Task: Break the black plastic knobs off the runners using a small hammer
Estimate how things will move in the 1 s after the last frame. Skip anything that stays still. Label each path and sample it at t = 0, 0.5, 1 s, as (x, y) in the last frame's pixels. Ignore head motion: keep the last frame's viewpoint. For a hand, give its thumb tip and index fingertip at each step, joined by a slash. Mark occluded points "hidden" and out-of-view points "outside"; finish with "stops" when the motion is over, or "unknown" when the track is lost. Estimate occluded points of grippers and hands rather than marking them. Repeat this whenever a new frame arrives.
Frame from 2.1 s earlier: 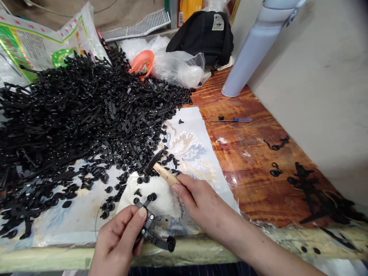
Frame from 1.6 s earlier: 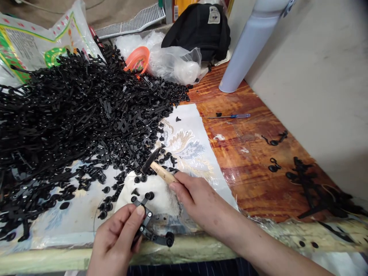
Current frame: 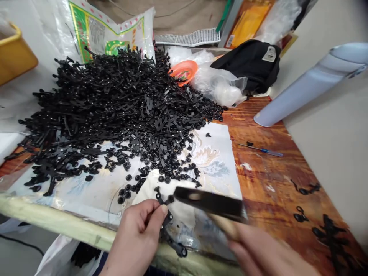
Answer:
black plastic hinged runner piece: (166, 226) (164, 229) (172, 236)
left hand: (166, 203)/(154, 228) (164, 205)/(152, 227) (177, 229)/(160, 253)

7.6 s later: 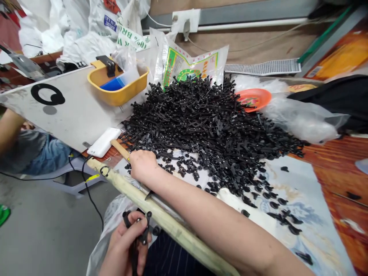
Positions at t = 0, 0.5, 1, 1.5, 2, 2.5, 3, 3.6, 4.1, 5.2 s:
small wooden-handled hammer: hidden (301, 152) outside outside outside outside outside outside outside outside
black plastic hinged runner piece: (141, 232) (191, 237) (252, 243) (255, 237) (258, 235) (260, 235) (263, 236) (263, 236) (262, 237) (254, 237)

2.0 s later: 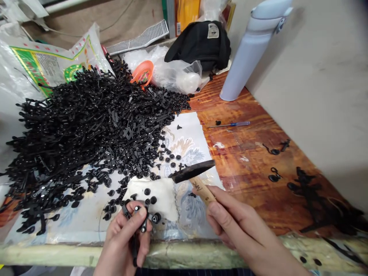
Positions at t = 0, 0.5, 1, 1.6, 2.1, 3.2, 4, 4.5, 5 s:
small wooden-handled hammer: (201, 187) (204, 192) (200, 195) (196, 199) (193, 203) (161, 211) (151, 211) (150, 214) (204, 155)
left hand: (148, 205)/(143, 212) (149, 204)/(145, 212) (151, 205)/(144, 209) (151, 204)/(145, 210) (152, 205)/(146, 209) (147, 204)/(148, 221) (149, 205)/(148, 215) stops
right hand: (206, 203)/(202, 216) (210, 210)/(194, 196) (209, 216)/(195, 210) (206, 219)/(188, 202) (205, 219)/(187, 203) (182, 224)/(159, 195) (184, 225)/(164, 199) (184, 227)/(163, 198) (211, 169)/(205, 149)

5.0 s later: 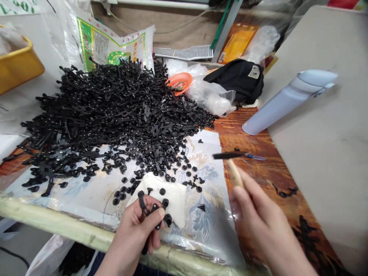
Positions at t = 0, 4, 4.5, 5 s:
small wooden-handled hammer: (233, 173) (239, 179) stops
small black plastic pin: (149, 190) hidden hidden (178, 205)
right hand: (233, 188)/(228, 168) (152, 195)/(146, 199) (167, 182)/(160, 184) (180, 205)/(176, 208)

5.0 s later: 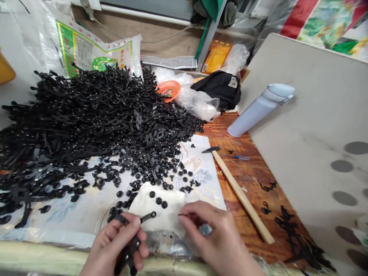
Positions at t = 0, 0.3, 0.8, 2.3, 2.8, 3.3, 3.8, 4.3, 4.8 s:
small wooden-handled hammer: (232, 182) (232, 182) (232, 182) (207, 196) (207, 198) (209, 202) (209, 207) (207, 210) (196, 219)
black plastic hinged runner piece: hidden (130, 240) (141, 253) (146, 251) (146, 254) (148, 256) (146, 251) (147, 252) (147, 258)
small black plastic pin: (180, 215) (156, 213) (158, 216) hidden hidden hidden hidden hidden hidden
right hand: (182, 214)/(179, 218) (163, 216)/(155, 219) (165, 217)/(162, 224) (213, 214)/(203, 204) (214, 216)/(202, 206) (216, 223)/(203, 204) (219, 226)/(203, 205) (218, 231)/(203, 206) (212, 244)/(195, 211)

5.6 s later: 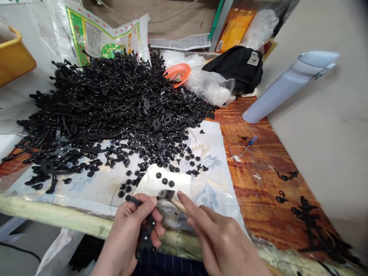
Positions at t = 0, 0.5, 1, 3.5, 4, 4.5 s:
small wooden-handled hammer: (177, 204) (212, 187) (201, 191) (207, 172) (202, 176) (193, 187)
black plastic hinged runner piece: (147, 226) (149, 219) (165, 201) (176, 210) (167, 200) (166, 204)
left hand: (162, 194)/(155, 210) (154, 199)/(157, 208) (173, 190)/(160, 211) (178, 209)/(168, 226) unknown
right hand: (203, 223)/(182, 192) (219, 204)/(205, 180) (218, 209)/(201, 187) (195, 192)/(194, 188) (191, 201)/(186, 200) (181, 210)/(181, 208)

